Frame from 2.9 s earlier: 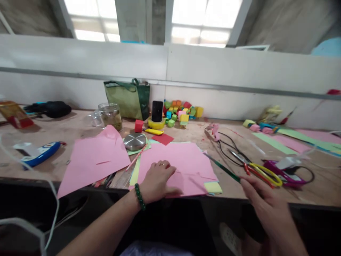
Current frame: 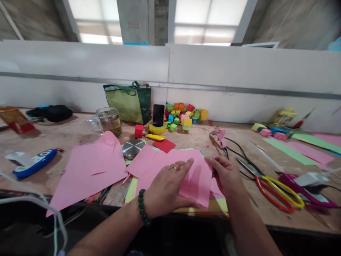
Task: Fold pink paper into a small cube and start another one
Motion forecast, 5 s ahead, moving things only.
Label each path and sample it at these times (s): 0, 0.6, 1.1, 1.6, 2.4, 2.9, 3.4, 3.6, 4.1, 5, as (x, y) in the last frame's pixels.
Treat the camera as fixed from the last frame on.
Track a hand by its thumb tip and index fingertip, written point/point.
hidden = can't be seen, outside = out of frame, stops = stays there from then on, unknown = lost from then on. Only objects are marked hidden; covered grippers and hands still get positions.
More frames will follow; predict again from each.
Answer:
creased pink paper square: (194, 181) (194, 170) (198, 176) (191, 181) (195, 179) (188, 186) (184, 173) (182, 177) (180, 189) (176, 168)
left hand: (199, 205)/(190, 160) (198, 197)/(185, 157) (196, 193)/(185, 157) (188, 171)/(186, 181) (162, 161)/(162, 168) (182, 175)/(176, 183) (171, 161)/(162, 171) (172, 163)/(164, 174) (177, 184)/(177, 178) (165, 182)/(157, 157)
right hand: (207, 159)/(209, 162) (198, 177)/(202, 159) (206, 179)/(208, 161) (213, 180)/(205, 171) (222, 172)/(219, 177) (202, 178)/(200, 183) (216, 178)/(208, 167) (199, 188)/(188, 183) (196, 187)/(189, 184) (199, 164)/(205, 146)

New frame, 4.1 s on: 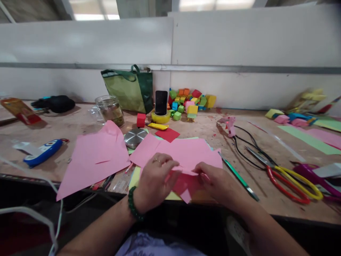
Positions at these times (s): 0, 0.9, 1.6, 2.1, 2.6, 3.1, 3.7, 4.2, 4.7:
creased pink paper square: (184, 178) (180, 157) (187, 181) (184, 167) (182, 175) (183, 157) (190, 159) (187, 161) (184, 165)
left hand: (181, 173)/(181, 167) (168, 171)/(159, 145) (175, 191)/(181, 190) (166, 175)/(161, 182) (163, 173)/(161, 179) (183, 168)/(175, 142) (187, 155)/(172, 156) (189, 153)/(187, 156) (188, 151)/(189, 154)
right hand: (201, 176)/(194, 173) (205, 153)/(212, 134) (210, 182)/(192, 174) (195, 176)/(197, 173) (181, 172)/(187, 165) (187, 154)/(197, 160) (191, 153)/(204, 162) (189, 157)/(199, 166) (187, 158)/(196, 168)

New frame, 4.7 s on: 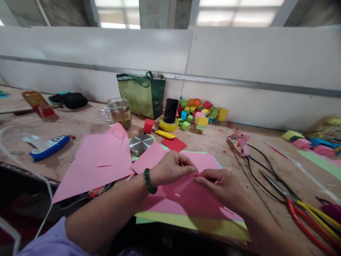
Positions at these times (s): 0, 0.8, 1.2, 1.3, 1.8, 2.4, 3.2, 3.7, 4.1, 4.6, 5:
creased pink paper square: (191, 185) (188, 161) (192, 164) (192, 165) (191, 169) (196, 179) (192, 186) (194, 189) (194, 189) (192, 199) (188, 199)
left hand: (197, 169)/(197, 172) (183, 144)/(181, 150) (185, 147)/(182, 153) (185, 147)/(181, 154) (188, 148)/(181, 155) (196, 161)/(194, 166) (193, 178)/(184, 179) (194, 192)/(188, 175) (210, 251)/(193, 195) outside/(194, 193) (204, 249)/(186, 191)
right hand: (194, 177)/(203, 189) (207, 171)/(208, 170) (211, 171)/(210, 173) (214, 171)/(212, 174) (225, 175)/(223, 177) (214, 171)/(213, 156) (196, 169)/(199, 169) (187, 170)/(191, 171) (186, 170)/(190, 171) (203, 189)/(193, 192) (199, 205)/(192, 199)

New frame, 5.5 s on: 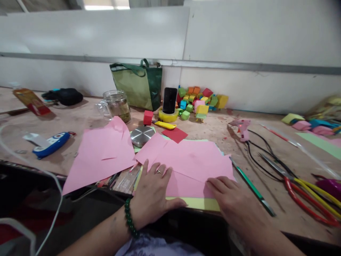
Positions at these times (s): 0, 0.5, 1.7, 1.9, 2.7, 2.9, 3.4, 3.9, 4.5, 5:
creased pink paper square: (189, 173) (193, 171) (194, 175) (195, 181) (195, 184) (196, 180) (190, 180) (192, 180) (189, 178) (190, 176)
left hand: (188, 202)/(174, 170) (188, 203)/(174, 172) (187, 183)/(182, 159) (193, 186)/(191, 162) (189, 173)/(188, 178) (187, 173)/(188, 162) (191, 230)/(185, 188) (187, 213)/(178, 189) (177, 188)/(181, 160) (176, 192)/(185, 189)
right hand: (220, 193)/(207, 188) (216, 175)/(208, 168) (202, 162)/(204, 159) (192, 164)/(191, 158) (197, 170)/(195, 168) (193, 163)/(193, 166) (194, 161)/(193, 162) (230, 207)/(215, 201) (195, 180)/(197, 161) (209, 190)/(200, 189)

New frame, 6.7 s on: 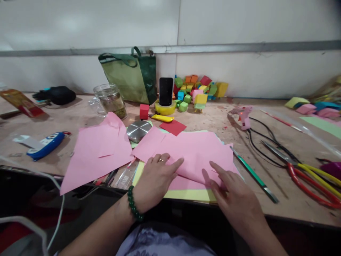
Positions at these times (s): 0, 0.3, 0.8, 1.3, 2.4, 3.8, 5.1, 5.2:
creased pink paper square: (194, 169) (195, 169) (195, 173) (189, 172) (195, 184) (194, 198) (187, 175) (189, 175)
left hand: (177, 172)/(182, 158) (196, 207)/(190, 165) (203, 232)/(198, 176) (170, 188)/(167, 171) (172, 186)/(179, 186) (175, 189)/(179, 190) (162, 181)/(158, 179) (167, 177)/(159, 173)
right hand: (212, 180)/(210, 165) (211, 181)/(207, 174) (211, 190)/(199, 183) (239, 200)/(226, 196) (213, 193)/(206, 194) (221, 200)/(205, 193) (239, 202)/(224, 194) (232, 196)/(222, 188)

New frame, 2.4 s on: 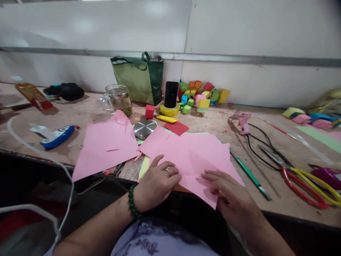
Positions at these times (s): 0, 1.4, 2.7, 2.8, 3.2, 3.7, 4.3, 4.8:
creased pink paper square: (196, 179) (195, 191) (189, 172) (191, 171) (197, 166) (196, 182) (194, 172) (190, 171)
left hand: (175, 180)/(181, 181) (179, 182)/(181, 184) (167, 175)/(162, 174) (171, 172)/(163, 168) (177, 172)/(183, 160) (180, 202)/(188, 185) (176, 168)/(177, 152) (177, 166)/(177, 143)
right hand: (213, 188)/(206, 188) (219, 195)/(205, 188) (236, 198)/(222, 190) (230, 191)/(221, 185) (206, 172)/(207, 159) (206, 190)/(210, 193) (209, 176)/(213, 167) (189, 174)/(195, 161)

